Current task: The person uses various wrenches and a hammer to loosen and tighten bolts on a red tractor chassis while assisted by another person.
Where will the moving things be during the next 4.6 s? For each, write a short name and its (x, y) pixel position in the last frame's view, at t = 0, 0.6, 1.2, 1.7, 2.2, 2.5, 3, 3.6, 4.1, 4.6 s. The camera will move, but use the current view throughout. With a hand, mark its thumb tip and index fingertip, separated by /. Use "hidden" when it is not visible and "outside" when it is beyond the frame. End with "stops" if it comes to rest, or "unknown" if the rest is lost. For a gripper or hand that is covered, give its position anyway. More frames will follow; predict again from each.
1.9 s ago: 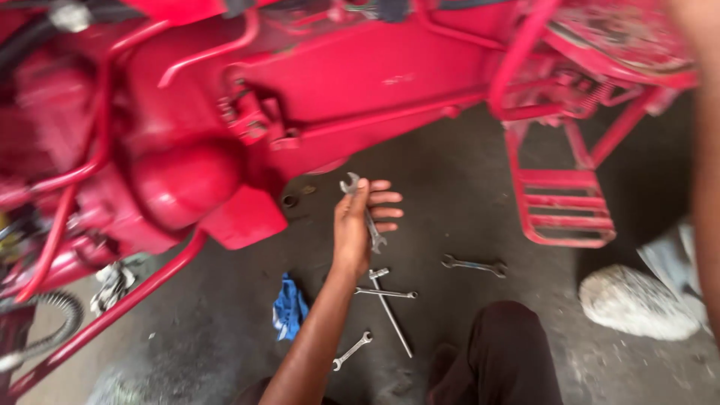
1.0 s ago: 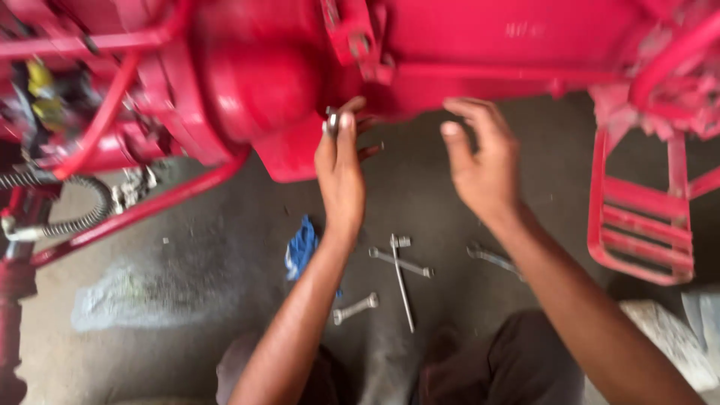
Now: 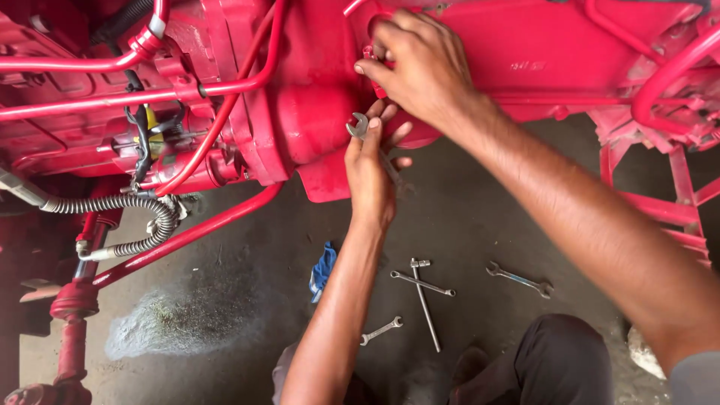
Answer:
silver open-ended wrench: (378, 153) (399, 152) (379, 118) (408, 80) (412, 86) (359, 117) (429, 64) (405, 67) (432, 73) (433, 96)
left hand: (372, 122)/(379, 103) (360, 103)/(371, 108) (366, 104)/(373, 101) (364, 103)/(371, 99) (368, 107)/(377, 101) (352, 118)/(353, 125) (360, 94)/(377, 101) (366, 104)/(385, 101) (367, 99)/(394, 103) (369, 101)/(396, 109)
right hand: (365, 66)/(388, 54) (382, 80)/(398, 72) (379, 131)/(375, 139) (422, 85)/(421, 76) (436, 86)/(427, 83) (356, 128)/(349, 122) (442, 91)/(432, 59) (434, 92)/(421, 60) (443, 100)/(438, 74) (432, 111)/(432, 111)

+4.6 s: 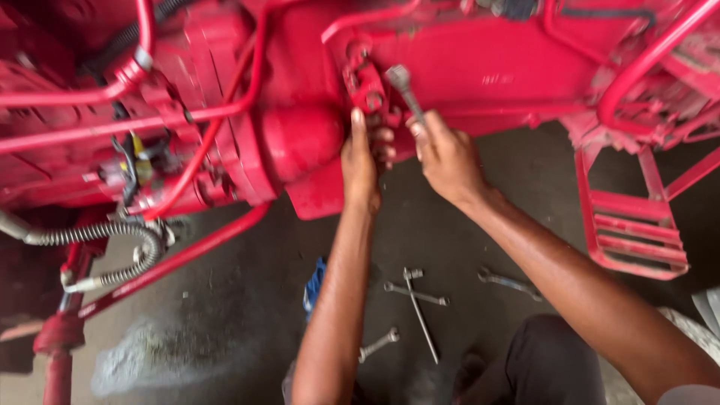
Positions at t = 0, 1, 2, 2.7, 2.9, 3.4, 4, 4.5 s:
silver open-ended wrench: (415, 108) (409, 224) (433, 171) (423, 178) (425, 182) (437, 179) (410, 178) (385, 186)
left hand: (354, 115)/(381, 121) (407, 235)/(401, 232) (369, 217)/(373, 200) (382, 145)/(381, 134) (379, 138)/(381, 135) (380, 193)/(381, 191) (378, 199)/(378, 185) (374, 184)/(383, 174)
right hand: (415, 122)/(416, 123) (409, 217)/(409, 215) (458, 183)/(452, 179) (442, 194)/(432, 187) (441, 196)/(432, 190) (451, 193)/(443, 185) (428, 197)/(418, 187) (399, 199)/(393, 201)

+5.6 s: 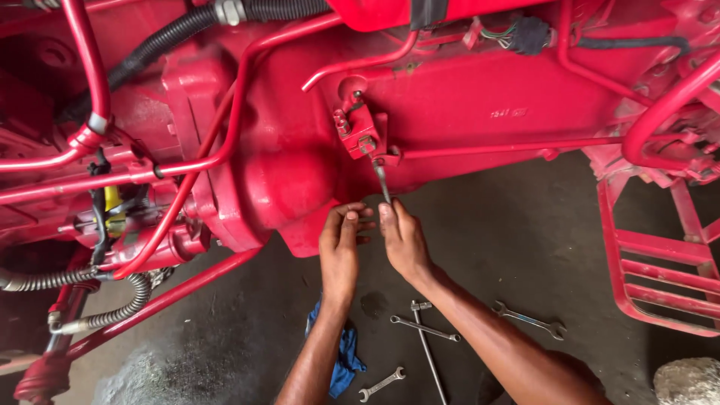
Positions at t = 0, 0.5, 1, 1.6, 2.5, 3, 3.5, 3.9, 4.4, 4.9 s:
silver open-ended wrench: (386, 191) (390, 193) (441, 186) (448, 175) (412, 174) (385, 160) (406, 171) (405, 150) (406, 156) (404, 162)
left hand: (350, 214)/(361, 209) (350, 217)/(358, 209) (353, 218)/(359, 209) (378, 209)/(359, 181) (367, 203)/(364, 167) (362, 205)/(360, 168) (366, 201)/(359, 164) (365, 196)/(375, 185) (361, 196)/(373, 185) (360, 206)/(362, 189)
right hand: (384, 208)/(383, 219) (387, 206)/(384, 220) (427, 189)/(412, 201) (441, 177)/(434, 163) (413, 163)/(411, 139) (380, 171)/(376, 139) (400, 168)/(391, 154) (394, 155)/(390, 144) (389, 156)/(419, 160) (386, 162)/(415, 171)

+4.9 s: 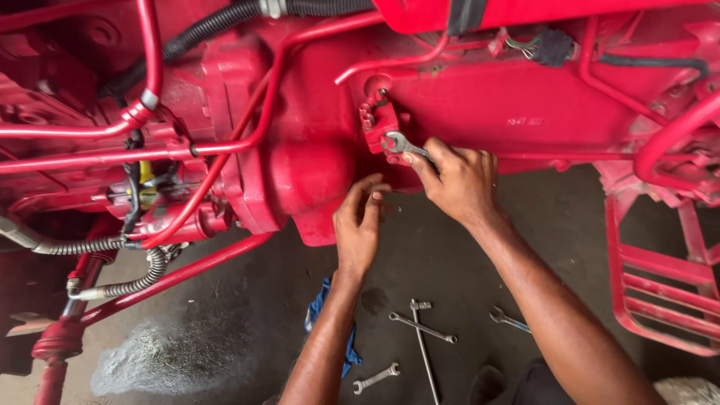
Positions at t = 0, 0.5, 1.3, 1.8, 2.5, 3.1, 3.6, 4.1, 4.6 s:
silver open-ended wrench: (425, 155) (426, 145) (417, 160) (431, 157) (433, 158) (448, 159) (431, 161) (428, 154) (415, 153)
left hand: (377, 194)/(380, 178) (394, 188)/(383, 150) (399, 199)/(395, 173) (404, 203)/(396, 173) (442, 186)/(444, 177) (474, 183)/(474, 160) (462, 183)/(468, 178) (456, 150)/(460, 164) (447, 148)/(425, 155)
right hand: (408, 153)/(435, 165) (402, 143)/(429, 155) (401, 160)/(421, 168) (416, 158)/(433, 162) (446, 145)/(442, 153) (457, 150)/(449, 148) (476, 159)/(448, 157) (476, 159)/(452, 149) (465, 153)/(425, 163)

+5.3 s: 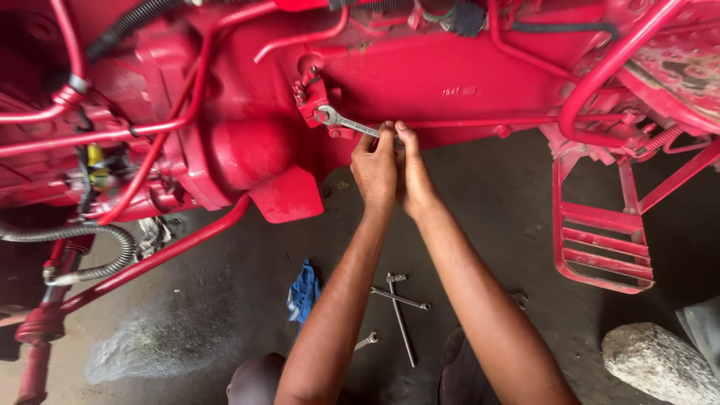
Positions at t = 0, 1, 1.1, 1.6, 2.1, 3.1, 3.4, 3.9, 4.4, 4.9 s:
silver open-ended wrench: (362, 128) (353, 124) (352, 124) (351, 130) (362, 123) (376, 115) (360, 114) (361, 140) (362, 125) (358, 122)
steel hammer with dark handle: hidden hidden hidden hidden hidden outside (191, 272) (557, 170) (396, 202) (333, 182)
left hand: (387, 124)/(388, 125) (382, 119)/(385, 120) (381, 120)/(384, 121) (379, 127)/(383, 128) (391, 119)/(393, 120) (400, 122)/(401, 117) (395, 116)/(403, 117) (385, 132)/(399, 149) (387, 119)/(398, 159) (377, 114)/(386, 117)
right hand: (404, 125)/(377, 131) (428, 167)/(414, 147) (422, 181)/(416, 144) (413, 190)/(407, 162) (425, 171)/(412, 166) outside (213, 247)/(186, 256) (561, 157)/(593, 132) (390, 213)/(401, 198) (325, 198)/(334, 178)

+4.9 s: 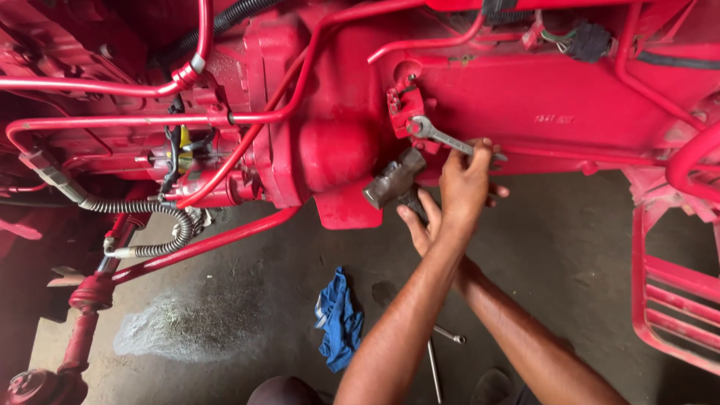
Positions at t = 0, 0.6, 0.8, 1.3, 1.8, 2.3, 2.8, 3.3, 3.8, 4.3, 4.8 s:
steel hammer with dark handle: (409, 199) (389, 220) (403, 200) (391, 213) (377, 235) (384, 220) (403, 198) stops
left hand: (484, 140)/(487, 144) (478, 142)/(473, 139) (476, 143)/(484, 144) (469, 143)/(486, 156) (471, 146)/(487, 155) (473, 144)/(488, 152) (475, 144)/(491, 151) (473, 140)/(488, 146) stops
right hand: (400, 215)/(409, 196) (392, 236)/(401, 213) (397, 213)/(405, 195) (387, 229)/(392, 213) (380, 247)/(386, 228) (388, 237)/(398, 213) (397, 209)/(408, 194) (398, 211)/(407, 199) (395, 204)/(413, 187) (396, 212)/(405, 193) (395, 214)/(401, 196)

